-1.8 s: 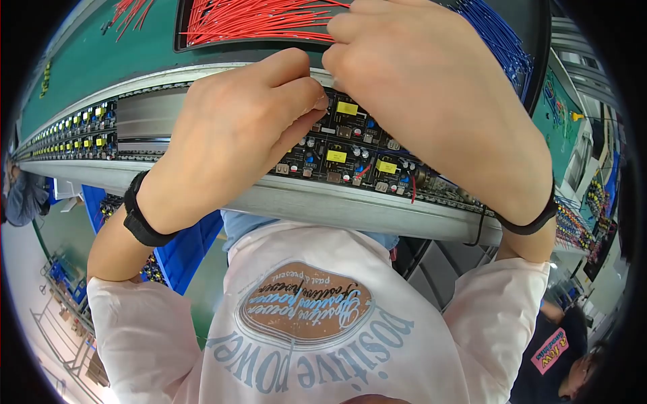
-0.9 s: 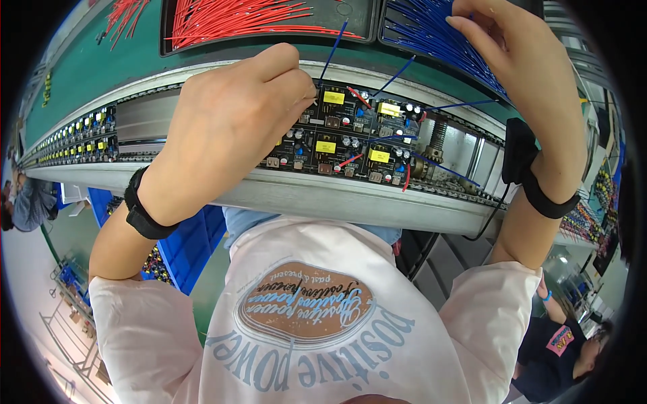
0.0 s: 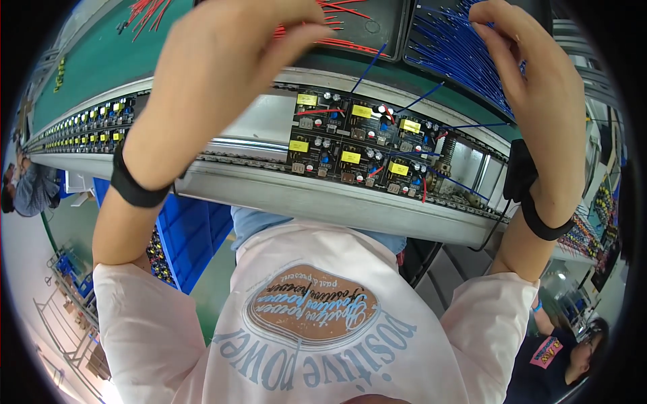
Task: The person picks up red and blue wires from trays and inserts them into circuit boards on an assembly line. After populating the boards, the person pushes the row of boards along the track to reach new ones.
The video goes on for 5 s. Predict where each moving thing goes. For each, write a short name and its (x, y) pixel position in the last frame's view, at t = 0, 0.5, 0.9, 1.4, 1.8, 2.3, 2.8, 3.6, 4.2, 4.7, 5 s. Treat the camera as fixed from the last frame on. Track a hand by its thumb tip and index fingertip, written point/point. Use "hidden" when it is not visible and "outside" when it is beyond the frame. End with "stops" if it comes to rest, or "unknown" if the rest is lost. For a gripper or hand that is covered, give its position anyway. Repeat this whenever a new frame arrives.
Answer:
blue wire: hidden (354, 129) (358, 135) hidden hidden hidden hidden hidden (409, 61) (433, 90) (364, 125)
left hand: (312, 48)/(321, 30) (313, 6)/outside outside outside outside (258, 60)/(272, 35) (314, 185)/(321, 171) (321, 177)/(326, 165) (337, 167)/(344, 159) (320, 182)/(329, 165) (318, 182)/(326, 166)
right hand: (485, 39)/(489, 31) (404, 131)/(404, 115) (391, 146)/(383, 128) (389, 154)/(384, 136) (380, 164)/(378, 152) (377, 152)/(370, 139) (381, 155)/(375, 140) (387, 147)/(386, 133) (437, 142)/(440, 130) (439, 150)/(444, 139) (423, 152)/(428, 142)

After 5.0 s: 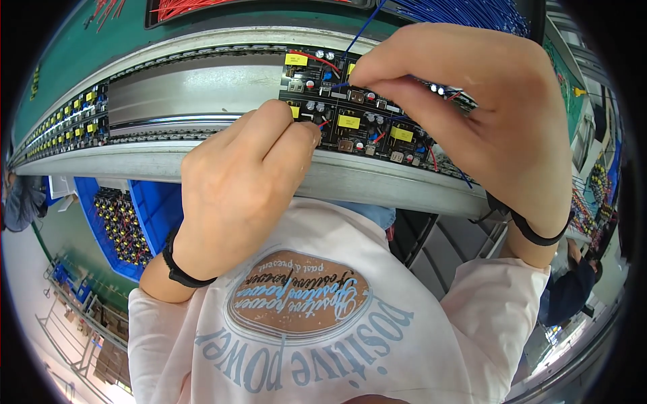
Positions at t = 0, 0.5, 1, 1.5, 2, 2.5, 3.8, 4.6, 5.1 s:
black circuit board panel: (364, 106) (364, 106) (364, 106) (364, 106) (364, 106) (364, 106) (364, 106) (399, 81) (491, 131)
blue wire: (342, 85) (390, 115) (348, 108) (348, 103) (356, 112) (355, 101) (360, 86) stops
red wire: (323, 124) hidden hidden hidden hidden hidden (311, 118) (312, 122) (312, 124)
right hand: (416, 111)/(422, 99) (388, 112)/(396, 102) (388, 111)/(394, 105) (387, 110)/(396, 106) (384, 116)/(396, 113) (388, 120)/(400, 115) (440, 215)/(439, 209) (420, 175)/(418, 167) (405, 189)/(404, 187)

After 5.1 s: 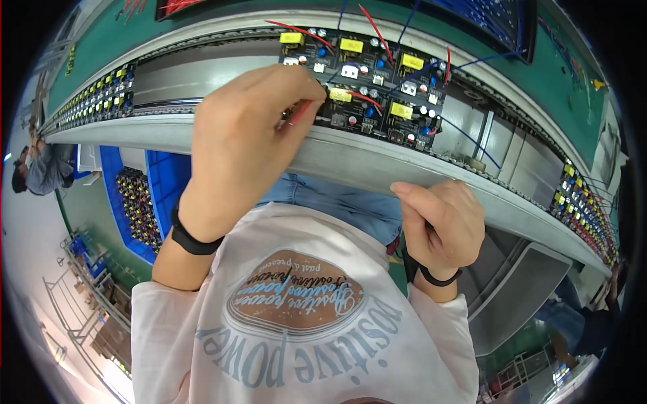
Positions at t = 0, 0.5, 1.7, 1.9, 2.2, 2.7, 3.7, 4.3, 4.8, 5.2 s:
black circuit board panel: (105, 95) (105, 95) (122, 91) (141, 83) (136, 91) (171, 83) (193, 84) stops
red wire: hidden hidden hidden hidden hidden hidden hidden hidden outside (242, 31)
left hand: (305, 105)/(307, 99) (305, 96)/(314, 87) (118, 101)/(99, 101) (132, 102)/(119, 99) (126, 116)/(111, 103) (142, 115)/(129, 94) (131, 45)/(130, 26) outside (185, 1)/outside (208, 43)/(218, 25)
right hand: (405, 192)/(399, 185) (403, 197)/(398, 187) (427, 132)/(426, 116) (462, 160)/(465, 146) (469, 153)/(473, 148) (496, 160)/(497, 154) outside outside (335, 6)/outside (329, 18)/(328, 10)

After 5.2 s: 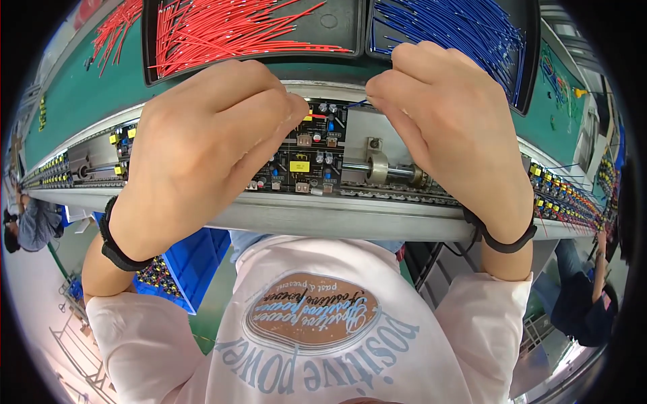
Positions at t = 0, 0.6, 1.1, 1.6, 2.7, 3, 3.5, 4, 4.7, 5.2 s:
blue wire: (359, 103) (356, 106) (354, 116) hidden (407, 74) (392, 80) (392, 85) (392, 94) (377, 116) (377, 116)
red wire: (316, 116) hidden hidden hidden hidden (344, 114) stops
left hand: (274, 121)/(291, 107) (295, 132)/(309, 119) (311, 129)/(324, 120) (324, 124)/(325, 119) (319, 130)/(342, 118) (314, 116)/(336, 94) (256, 28)/(262, 7) (260, 23)/(258, 10) (241, 22)/(251, 6) (226, 24)/(227, 10)
right hand: (387, 101)/(388, 95) (387, 129)/(384, 118) (385, 114)/(389, 110) (477, 87)/(484, 85) (398, 85)/(403, 77) (387, 98)/(391, 89) (378, 98)/(379, 90) (378, 104)/(379, 93) (419, 88)/(424, 70) (452, 37)/(457, 28)

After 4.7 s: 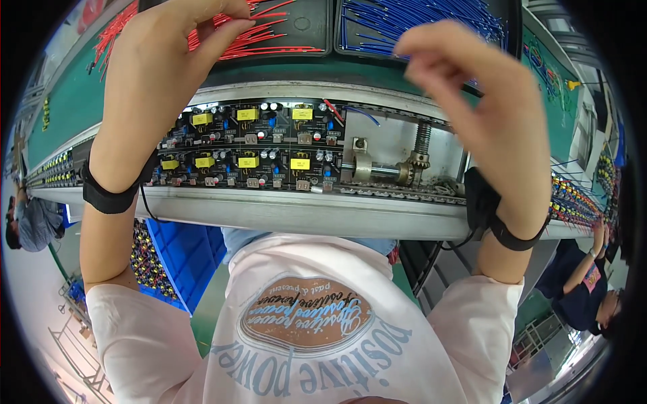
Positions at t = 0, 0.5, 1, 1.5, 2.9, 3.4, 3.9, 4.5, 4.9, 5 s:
black circuit board panel: (224, 140) (224, 140) (224, 140) (224, 140) (221, 138) (229, 138) (241, 144) stops
red wire: hidden hidden (329, 164) (328, 166) (370, 192) stops
blue wire: hidden hidden hidden (389, 112) (353, 146) (352, 160) (390, 160) stops
left hand: (234, 26)/(243, 11) (218, 28)/(220, 15) (294, 164)/(305, 159) (301, 178)/(308, 173) (279, 196)/(275, 160) (259, 187)/(249, 154) (191, 46)/(196, 28) (227, 26)/(221, 19) (214, 31)/(218, 14) (215, 43)/(222, 23)
right hand: (404, 85)/(408, 67) (439, 35)/(443, 26) (466, 18)/(467, 15) (423, 107)/(428, 98) (379, 149)/(381, 145) (375, 174)/(380, 167) (451, 42)/(456, 34) (453, 12)/(449, 2) (372, 69)/(360, 51) (371, 75)/(360, 58)

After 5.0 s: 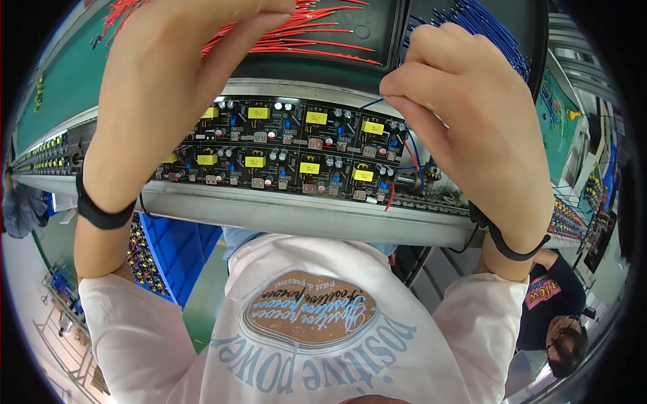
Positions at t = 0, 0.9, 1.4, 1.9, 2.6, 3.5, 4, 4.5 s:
blue wire: (372, 103) (371, 106) (369, 104) (372, 103) hidden (374, 81) stops
red wire: hidden (356, 130) (355, 128) (355, 127) (352, 128) hidden hidden (338, 119)
left hand: (258, 30)/(269, 11) (320, 136)/(334, 124) (316, 133)/(333, 125) (316, 132)/(332, 123) (308, 139)/(334, 120) (327, 126)/(334, 117) (330, 132)/(349, 117) (302, 29)/(325, 14)
right hand: (411, 90)/(406, 73) (396, 104)/(394, 92) (395, 107)/(395, 96) (400, 111)/(403, 99) (392, 128)/(399, 115) (468, 63)/(481, 60) (469, 61)/(480, 65) (476, 48)/(485, 53)

